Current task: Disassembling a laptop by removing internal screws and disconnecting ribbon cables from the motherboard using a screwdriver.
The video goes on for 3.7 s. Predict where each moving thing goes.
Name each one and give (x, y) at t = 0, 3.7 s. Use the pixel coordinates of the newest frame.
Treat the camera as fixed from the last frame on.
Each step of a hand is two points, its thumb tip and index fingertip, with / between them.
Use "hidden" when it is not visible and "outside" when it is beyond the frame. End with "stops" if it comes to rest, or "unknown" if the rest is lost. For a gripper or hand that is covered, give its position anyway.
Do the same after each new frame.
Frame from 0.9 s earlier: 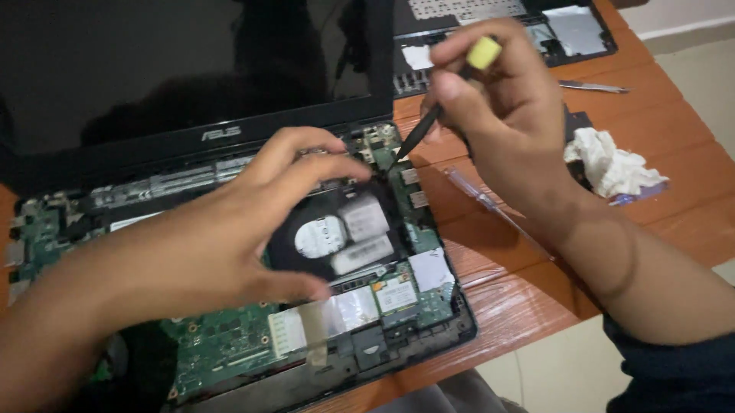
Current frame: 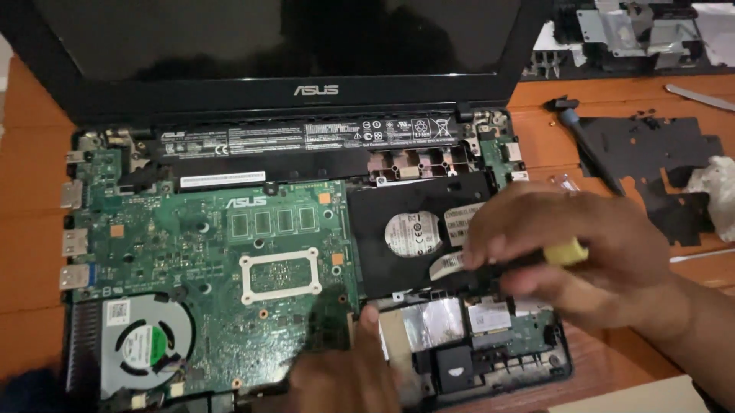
black screwdriver with yellow cap: (511, 265) outside
left hand: (389, 358)/(365, 311) (376, 404)/(404, 361)
right hand: (508, 277)/(500, 245) outside

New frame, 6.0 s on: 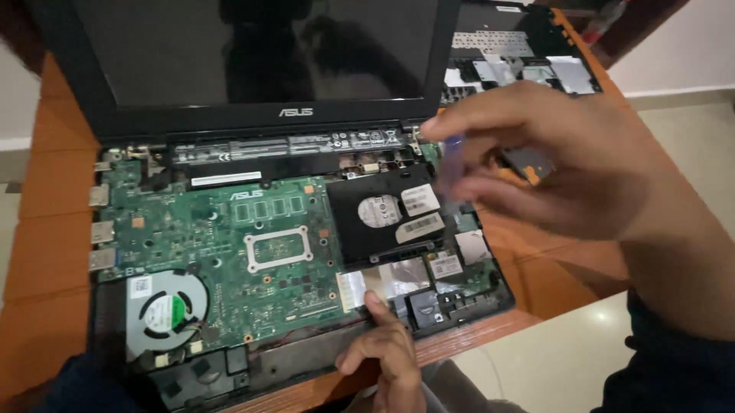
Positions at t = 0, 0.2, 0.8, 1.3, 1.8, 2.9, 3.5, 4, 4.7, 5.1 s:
screwdriver with clear purple handle: (449, 197) (404, 215) (412, 219) (419, 222) (485, 179) (468, 198) (465, 215) (470, 202) (484, 199) (484, 196)
left hand: (355, 333)/(371, 294) (372, 332)/(374, 293) (379, 343)/(385, 300) (369, 337)/(368, 298) (378, 259)/(385, 268) (404, 227)/(414, 222) (470, 228)/(471, 230) (483, 219)/(486, 194) (501, 202)/(507, 176) (495, 188)/(513, 182)
right hand: (473, 176)/(444, 115) (424, 197)/(411, 145) (441, 198)/(448, 144) (434, 198)/(454, 143) (520, 130)/(524, 99) (499, 170)/(492, 150) (524, 192)/(486, 190) (520, 167)/(480, 168) (544, 175)/(478, 158) (534, 163)/(490, 171)

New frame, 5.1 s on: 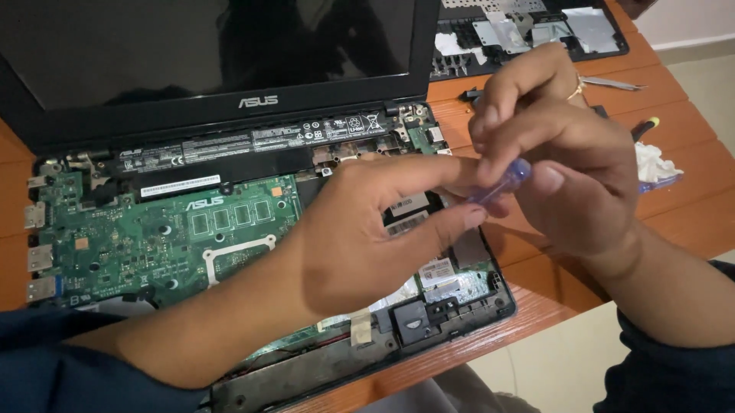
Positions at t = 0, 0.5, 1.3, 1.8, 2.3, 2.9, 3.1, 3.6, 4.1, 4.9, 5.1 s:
left hand: (483, 208)/(509, 194) (479, 202)/(503, 171) (481, 202)/(501, 176) (480, 212)/(494, 185) (484, 213)/(493, 176) (490, 217)/(481, 189) (478, 202)/(494, 188) (484, 215)/(484, 175) (486, 222)/(477, 196) (488, 220)/(489, 195) (477, 204)/(498, 173)
right hand: (536, 168)/(482, 175) (527, 170)/(462, 156) (526, 165)/(475, 167) (535, 168)/(469, 170) (539, 174)/(463, 150) (493, 183)/(471, 158) (523, 163)/(463, 160) (533, 178)/(464, 147) (503, 185)/(488, 161) (492, 191)/(487, 162) (528, 166)/(465, 159)

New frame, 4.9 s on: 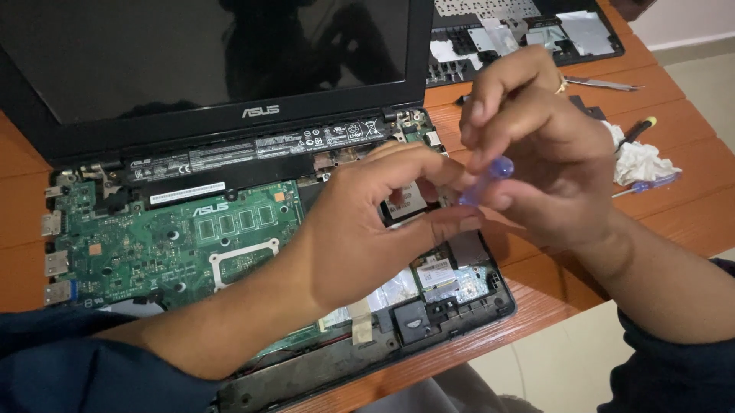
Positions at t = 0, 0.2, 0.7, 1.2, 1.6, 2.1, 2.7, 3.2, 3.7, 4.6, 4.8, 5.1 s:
screwdriver with clear purple handle: (470, 198) (472, 193) (470, 193) (468, 198) (468, 199) (491, 186) (477, 194) (477, 202) (479, 207) stops
left hand: (477, 218)/(479, 194) (466, 203)/(487, 172) (474, 211)/(488, 183) (480, 217)/(480, 185) (484, 220)/(476, 197) (436, 184)/(453, 183) (421, 218)/(456, 205) (441, 222)/(463, 214) (453, 223)/(468, 218) (460, 225)/(472, 220) (461, 227)/(473, 227) (465, 232)/(464, 224)
right hand: (481, 190)/(476, 162) (513, 165)/(455, 160) (517, 187)/(461, 148) (483, 200)/(471, 164) (481, 207)/(457, 170) (546, 132)/(491, 133) (507, 155)/(467, 169) (511, 167)/(472, 172) (520, 177)/(478, 182) (524, 180)/(477, 190) (527, 179)/(470, 193) (538, 185)/(509, 139)

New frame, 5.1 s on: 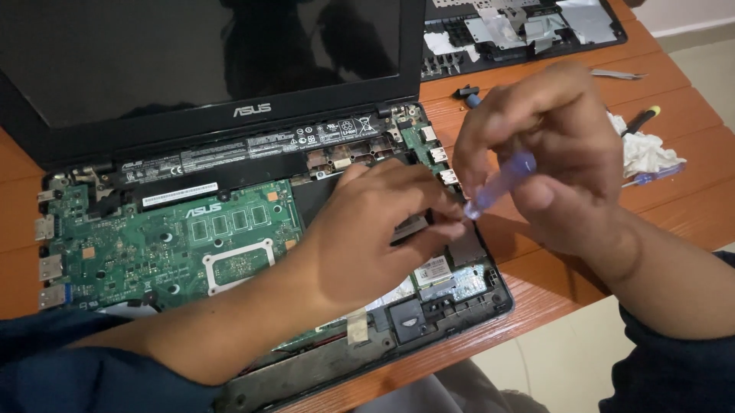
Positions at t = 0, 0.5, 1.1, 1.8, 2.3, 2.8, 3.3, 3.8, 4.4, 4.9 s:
screwdriver with clear purple handle: (474, 209) (476, 210) (482, 202) (482, 202) (479, 199) (471, 201) (466, 201) (464, 203) (483, 138) (480, 140)
left hand: (458, 229)/(458, 221) (458, 227)/(465, 229) (469, 219)/(480, 211) (464, 217)/(477, 209) (467, 219)/(484, 197) (476, 221)/(474, 199) (470, 221)/(464, 205) (474, 228)/(458, 202) (421, 218)/(440, 183) (421, 228)/(444, 173)
right hand: (527, 181)/(498, 134) (545, 158)/(472, 189) (542, 152)/(490, 170) (545, 153)/(483, 176) (540, 151)/(490, 170) (496, 166)/(483, 158) (520, 165)/(470, 136) (496, 175)/(471, 147) (532, 80)/(493, 77) (523, 85)/(485, 84)

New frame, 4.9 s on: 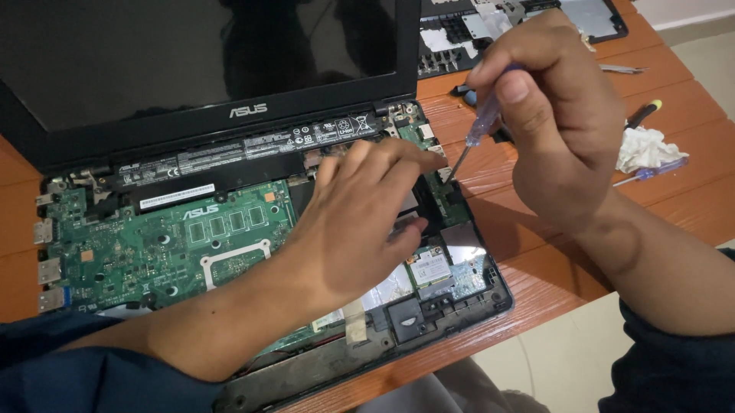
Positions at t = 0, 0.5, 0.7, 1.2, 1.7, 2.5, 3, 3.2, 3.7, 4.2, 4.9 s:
screwdriver with clear purple handle: (475, 135) (473, 136) (475, 135) (480, 132) (475, 132) (479, 122) (487, 122) (489, 121) (485, 132) (485, 133) (479, 129)
left hand: (418, 225)/(441, 170) (416, 225)/(446, 164) (416, 225)/(445, 164) (432, 219)/(472, 118) (421, 215)/(466, 117) (424, 219)/(474, 123) (426, 219)/(475, 125) (425, 222)/(478, 125) (427, 219)/(472, 137) (425, 217)/(465, 154) (425, 223)/(467, 110)
right hand: (517, 79)/(480, 79) (516, 80)/(476, 80) (525, 73)/(473, 80) (539, 71)/(512, 71) (515, 68)/(480, 65) (520, 67)/(493, 68) (542, 68)/(516, 64) (538, 64)/(514, 67) (548, 73)/(529, 72) (550, 69)/(531, 66) (514, 74)/(513, 63)

